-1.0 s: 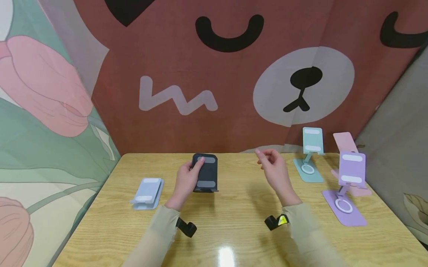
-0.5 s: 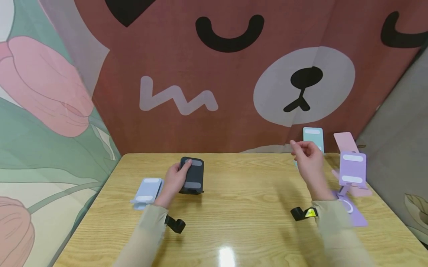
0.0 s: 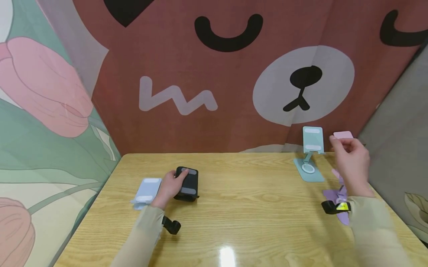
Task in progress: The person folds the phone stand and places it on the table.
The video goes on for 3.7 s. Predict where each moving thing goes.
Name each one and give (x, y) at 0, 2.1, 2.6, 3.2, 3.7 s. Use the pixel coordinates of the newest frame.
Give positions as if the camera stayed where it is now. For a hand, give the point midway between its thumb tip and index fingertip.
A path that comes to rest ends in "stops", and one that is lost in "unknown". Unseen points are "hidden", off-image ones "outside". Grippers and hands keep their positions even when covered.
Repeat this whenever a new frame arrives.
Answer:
purple phone stand: (340, 197) hidden (345, 187) (322, 165) (290, 138)
left hand: (182, 171) (182, 171) (197, 147) (210, 151) (216, 152)

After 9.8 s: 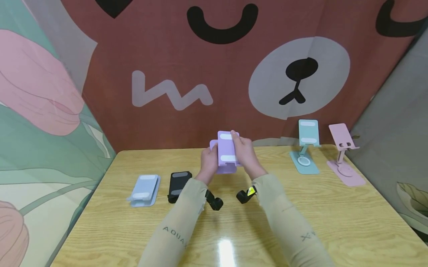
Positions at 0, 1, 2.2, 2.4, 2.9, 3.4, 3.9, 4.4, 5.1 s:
right hand: (232, 138) (230, 139) (231, 142) (232, 141) (229, 143) (225, 147) stops

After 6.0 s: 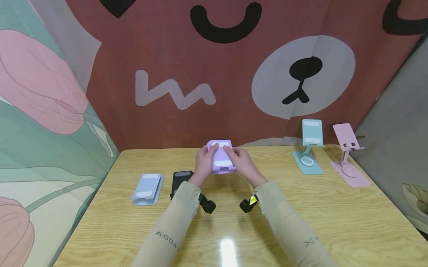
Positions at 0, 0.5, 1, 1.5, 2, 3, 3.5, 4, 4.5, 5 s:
purple phone stand: (221, 156) (223, 163) (218, 175) (214, 182) (215, 183) stops
left hand: (219, 145) (212, 141) (210, 139) (211, 141) (212, 143) (215, 146) (218, 148) stops
right hand: (228, 150) (229, 156) (223, 169) (219, 175) (222, 177) (223, 181) (236, 170) (261, 154) (286, 133) (308, 126)

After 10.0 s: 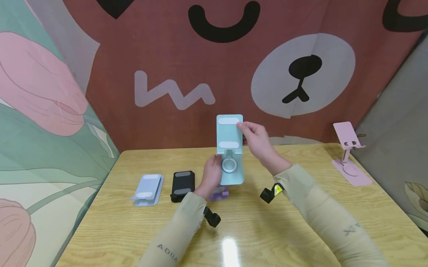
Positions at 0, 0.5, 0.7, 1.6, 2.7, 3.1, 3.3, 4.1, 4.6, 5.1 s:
teal phone stand: (230, 150) (228, 150) (228, 152) (227, 151) (227, 153) (227, 156) (227, 157) (221, 163) (223, 164) (224, 166)
right hand: (238, 126) (238, 129) (239, 128) (235, 126) (235, 130) (235, 137) (234, 140) (229, 152) (228, 153) (229, 157)

